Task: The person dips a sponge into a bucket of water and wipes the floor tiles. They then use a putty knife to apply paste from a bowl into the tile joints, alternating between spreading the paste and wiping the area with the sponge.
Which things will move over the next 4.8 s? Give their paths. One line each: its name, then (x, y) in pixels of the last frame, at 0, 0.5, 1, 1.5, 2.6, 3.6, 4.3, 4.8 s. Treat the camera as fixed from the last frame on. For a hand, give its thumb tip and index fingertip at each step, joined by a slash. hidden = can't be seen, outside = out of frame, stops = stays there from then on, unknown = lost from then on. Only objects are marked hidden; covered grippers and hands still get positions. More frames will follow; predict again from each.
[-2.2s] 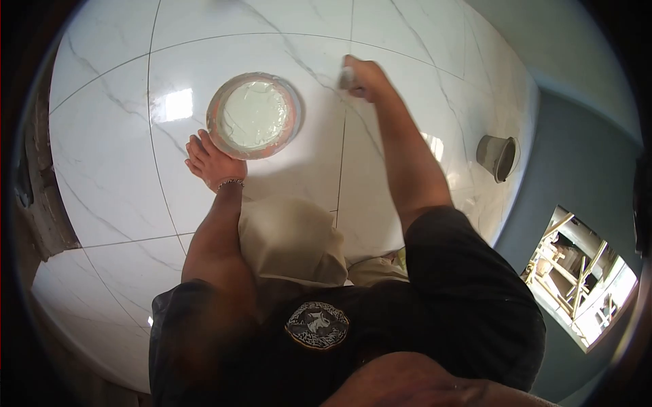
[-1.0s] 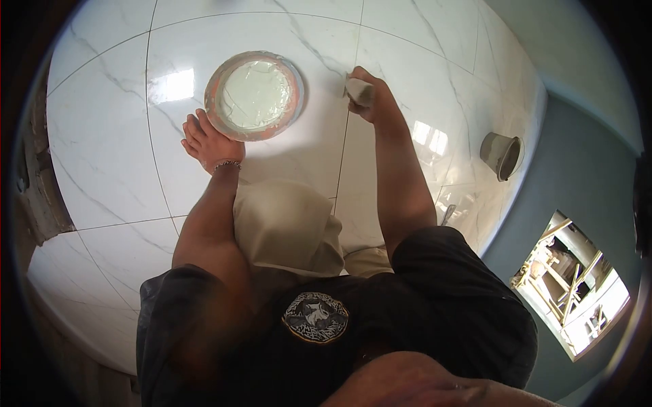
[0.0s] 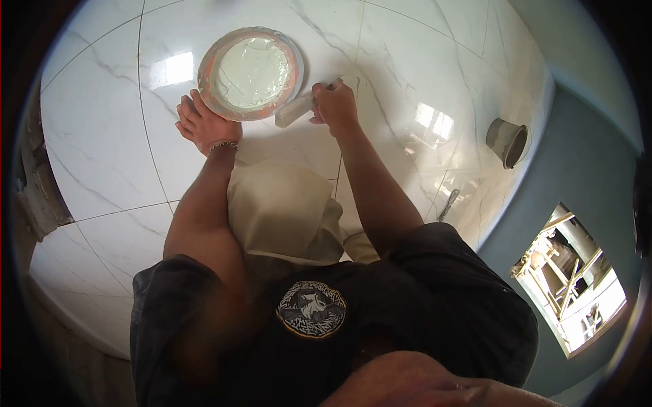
putty knife with wooden handle: (311, 101) (310, 99) (315, 42) (322, 108) (395, 60) (315, 119) (362, 129) (394, 57)
right hand: (318, 86)/(320, 93) (315, 72)/(312, 59) (315, 8)/outside (324, 95)/(352, 85) (378, 48)/(385, 41) (323, 107)/(327, 107) (356, 113)/(359, 106) (383, 48)/(388, 34)

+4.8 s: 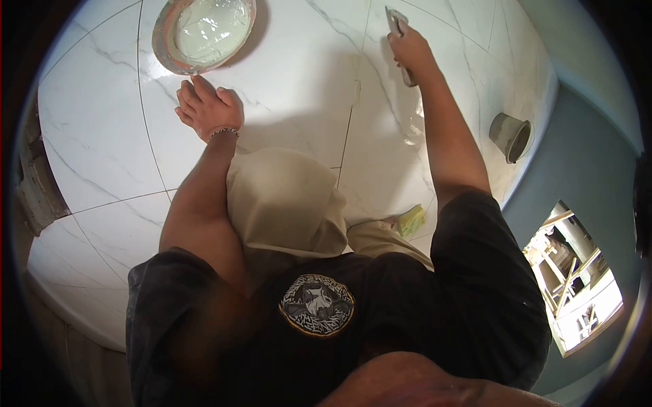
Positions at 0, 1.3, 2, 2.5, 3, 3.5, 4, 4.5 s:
putty knife with wooden handle: (401, 46) (376, 17) (354, 158) (361, 11) (391, 55) (367, 153) (354, 163) (386, 175)
right hand: (391, 36)/(396, 23) (367, 16)/(369, 4) (341, 145)/(342, 135) (340, 14)/(344, 23) (372, 43)/(376, 45) (352, 136)/(352, 133) (362, 141)/(348, 144) (385, 168)/(375, 148)

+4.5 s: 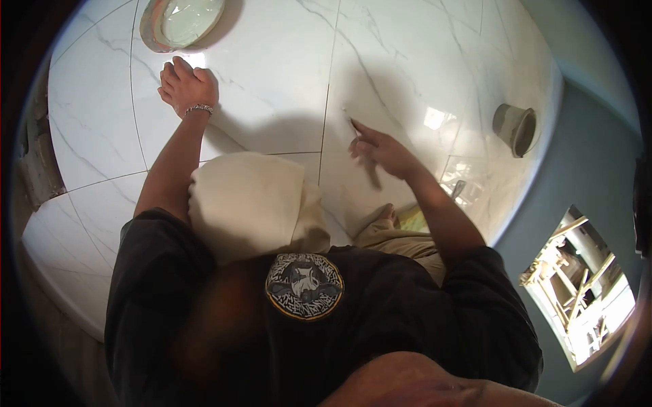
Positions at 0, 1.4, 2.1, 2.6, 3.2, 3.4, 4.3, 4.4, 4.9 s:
putty knife with wooden handle: (364, 151) (371, 104) (351, 140) (367, 162) (338, 168) (336, 168) (283, 126) (287, 107) (283, 117)
orange bowl of white paste: (183, 16) (183, 16) (183, 16) (176, 21) (319, 129) (331, 139) (204, 67) stops
left hand: (198, 68)/(175, 57) (241, 122)/(235, 101) (151, 51)/(158, 59) (157, 49)/(161, 52) (282, 146)/(279, 120) (298, 158)/(293, 126) (175, 97)/(182, 91) (171, 99)/(176, 93) (165, 100)/(164, 95)
right hand: (360, 141)/(351, 122) (356, 108)/(345, 99) (355, 126)/(338, 120) (387, 159)/(348, 147) (334, 170)/(328, 134) (330, 168)/(329, 138) (283, 123)/(310, 104) (285, 103)/(318, 92) (280, 113)/(316, 101)

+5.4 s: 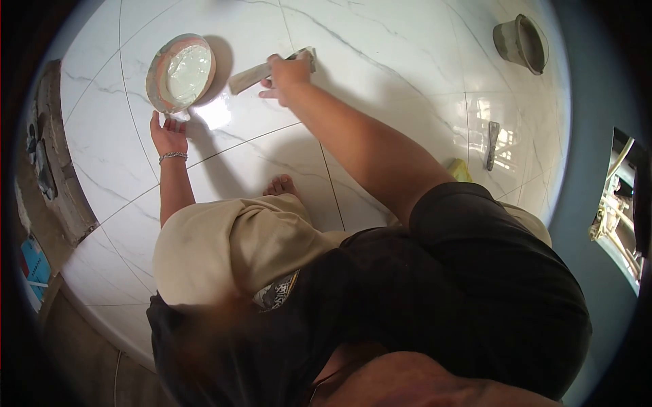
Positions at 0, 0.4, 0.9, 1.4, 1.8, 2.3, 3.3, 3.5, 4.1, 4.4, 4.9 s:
putty knife with wooden handle: (270, 70) (261, 86) (264, 107) (261, 87) (246, 91) (268, 117) (325, 82) (334, 135) (314, 99) (317, 31) (329, 85)
right hand: (267, 62)/(287, 58) (261, 78)/(273, 74) (257, 101)/(288, 87) (256, 80)/(283, 71) (243, 84)/(261, 79) (263, 112)/(301, 95) (299, 81)/(306, 74) (305, 120)/(311, 111) (280, 101)/(300, 99) (290, 28)/(300, 37) (299, 79)/(317, 84)

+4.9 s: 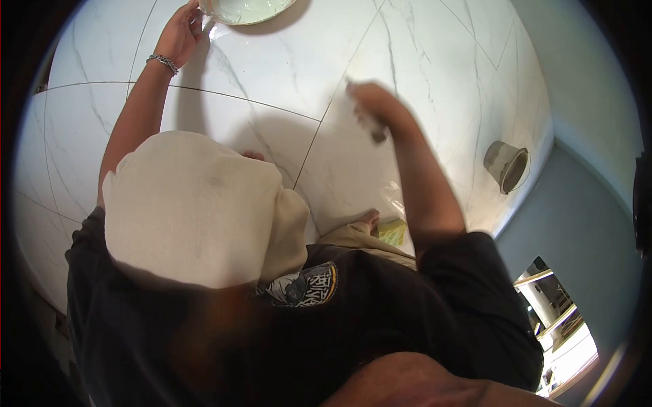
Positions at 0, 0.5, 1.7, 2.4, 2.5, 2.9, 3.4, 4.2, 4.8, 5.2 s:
putty knife with wooden handle: (366, 110) (361, 114) (390, 134) (374, 139) (369, 139) (342, 123) (297, 110) (301, 103) (315, 107) (307, 99)
left hand: (193, 4)/(201, 10) (196, 0)/(202, 10) (292, 130)/(324, 121) (299, 124)/(328, 118) (301, 124)/(328, 118) (320, 136)/(327, 113) (281, 113)/(301, 94) (282, 106)/(316, 102) (302, 107)/(325, 104) (291, 100)/(315, 96)
right hand: (347, 86)/(355, 100) (352, 109)/(345, 86) (400, 122)/(393, 119) (383, 128)/(374, 123) (378, 131)/(368, 124) (342, 123)/(356, 108) (429, 241)/(435, 221) (431, 245)/(436, 221) stops

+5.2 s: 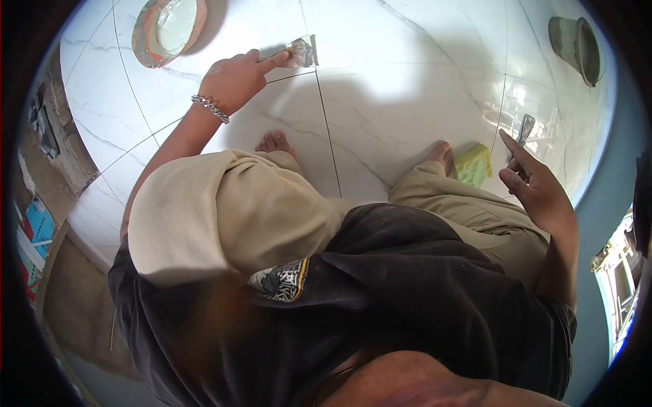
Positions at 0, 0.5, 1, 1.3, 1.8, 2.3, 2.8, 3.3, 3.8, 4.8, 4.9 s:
putty knife with wooden handle: (271, 63) (207, 51) (159, 37) (177, 38) (135, 73) (279, 78) (253, 64) (276, 38) outside (306, 49) (305, 45)
left hand: (255, 74)/(279, 55) (194, 55)/(212, 30) (159, 36)/(166, 30) (173, 37)/(174, 39) (129, 79)/(147, 52) (267, 86)/(294, 66) (246, 68)/(269, 53) (280, 48)/(277, 29) (282, 81)/(277, 47) (250, 105)/(244, 102) (286, 134)/(277, 125)
right hand: (504, 174)/(503, 136) (505, 173)/(504, 134) (503, 174)/(503, 133) (502, 173)/(504, 134) (503, 172)/(504, 133) (501, 168)/(503, 132) (502, 169)/(503, 133) (368, 105)/(380, 63) outside (284, 46)/(286, 36) (294, 53)/(285, 38)

